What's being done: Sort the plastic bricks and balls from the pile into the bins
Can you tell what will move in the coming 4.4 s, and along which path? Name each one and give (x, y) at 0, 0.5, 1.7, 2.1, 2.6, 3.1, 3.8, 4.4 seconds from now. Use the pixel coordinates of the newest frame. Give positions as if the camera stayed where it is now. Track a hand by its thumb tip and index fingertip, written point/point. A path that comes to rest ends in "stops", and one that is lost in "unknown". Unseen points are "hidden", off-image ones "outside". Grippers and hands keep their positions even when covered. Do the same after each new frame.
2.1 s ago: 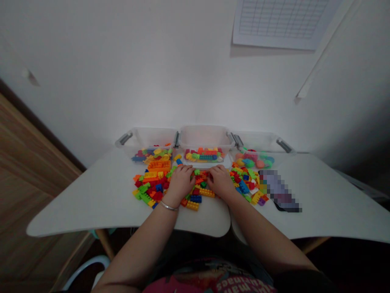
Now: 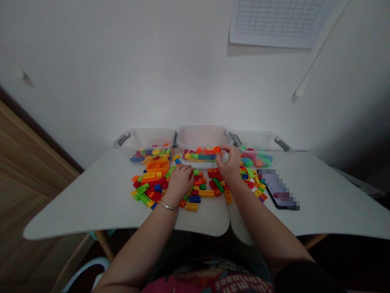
small orange brick: (218, 150) (213, 136) hidden hidden hidden hidden hidden hidden
small red brick: hidden hidden hidden hidden (233, 177) (235, 177) (240, 148) (216, 136)
right hand: (218, 153)/(218, 149) (215, 136)/(215, 135) (226, 178)/(236, 167) (226, 175)/(230, 165) (229, 177)/(233, 169) (232, 176)/(228, 171) (237, 151)/(236, 145) (218, 139)/(214, 137)

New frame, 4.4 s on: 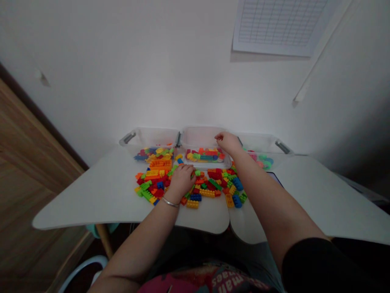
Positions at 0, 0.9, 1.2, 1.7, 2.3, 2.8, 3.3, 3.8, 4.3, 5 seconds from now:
lime green brick: (198, 173) (198, 173) (196, 171) (194, 156) (199, 138) (198, 155) stops
left hand: (194, 176)/(196, 171) (194, 176)/(195, 176) (194, 175)/(196, 167) (193, 160)/(189, 153) (199, 139)/(198, 135) (200, 137)/(199, 135) (196, 163)/(198, 161) (196, 172)/(197, 169) stops
right hand: (219, 140)/(216, 139) (212, 179)/(209, 177) (212, 180)/(209, 178) (211, 180)/(209, 178) (211, 180)/(209, 178) (212, 180)/(209, 178) (214, 176)/(212, 174) stops

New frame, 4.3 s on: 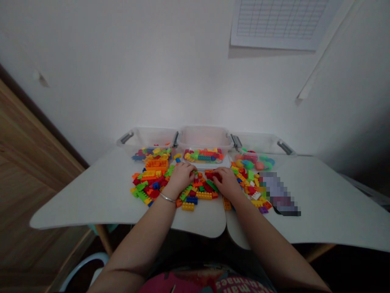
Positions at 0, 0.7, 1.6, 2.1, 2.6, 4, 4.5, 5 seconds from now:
small lime green brick: (195, 176) (195, 174) (184, 133) hidden hidden hidden hidden hidden
small orange brick: hidden hidden (199, 176) (199, 176) (199, 176) (199, 176) (198, 173) (190, 149)
left hand: (193, 173)/(196, 172) (195, 174)/(196, 171) (184, 138)/(183, 133) (190, 142)/(189, 138) (195, 155)/(196, 152) (200, 175)/(202, 172) (198, 175)/(201, 170) (190, 152)/(189, 148)

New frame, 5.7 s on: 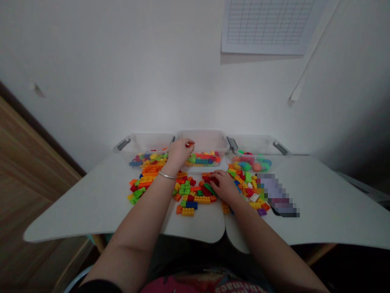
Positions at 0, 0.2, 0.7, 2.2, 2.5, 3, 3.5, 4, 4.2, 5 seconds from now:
small orange square brick: (191, 181) (191, 181) (191, 181) (193, 177) (196, 168) (184, 140) hidden hidden hidden hidden
left hand: (193, 145)/(194, 144) (192, 145)/(194, 146) (191, 150)/(194, 143) (193, 179)/(195, 175) (195, 171)/(197, 165) (183, 143)/(181, 139) (187, 146)/(185, 141) (184, 153)/(184, 144) (191, 169)/(193, 165) (197, 183)/(197, 180)

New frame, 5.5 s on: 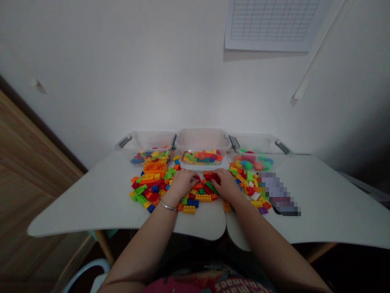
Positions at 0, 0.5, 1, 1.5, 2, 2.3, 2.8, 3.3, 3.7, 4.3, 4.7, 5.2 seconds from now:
small red brick: (197, 179) (195, 155) (190, 141) hidden hidden hidden hidden hidden hidden hidden hidden hidden
small yellow brick: hidden hidden hidden hidden hidden hidden hidden (193, 174) (194, 174) (196, 170) (191, 136) (195, 141)
left hand: (197, 180)/(198, 178) (192, 158)/(194, 153) (189, 144)/(190, 139) (189, 143)/(188, 137) (186, 162)/(187, 156) (181, 171)/(182, 170) (184, 173)/(184, 174) (187, 174)/(189, 172) (190, 176)/(192, 173) (192, 172)/(192, 172) (190, 143)/(186, 136) (194, 145)/(192, 139)

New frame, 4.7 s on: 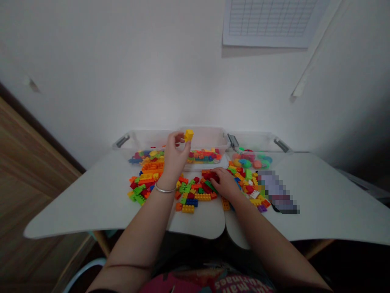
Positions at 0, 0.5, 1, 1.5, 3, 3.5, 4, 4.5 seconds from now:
large orange brick: (152, 166) (152, 166) (152, 166) hidden (179, 160) (177, 145) (187, 145) (195, 144)
left hand: (188, 142)/(184, 135) (193, 144)/(190, 139) (190, 150)/(192, 142) (165, 162)/(159, 163) (176, 164)/(173, 163) (170, 146)/(170, 148) unknown

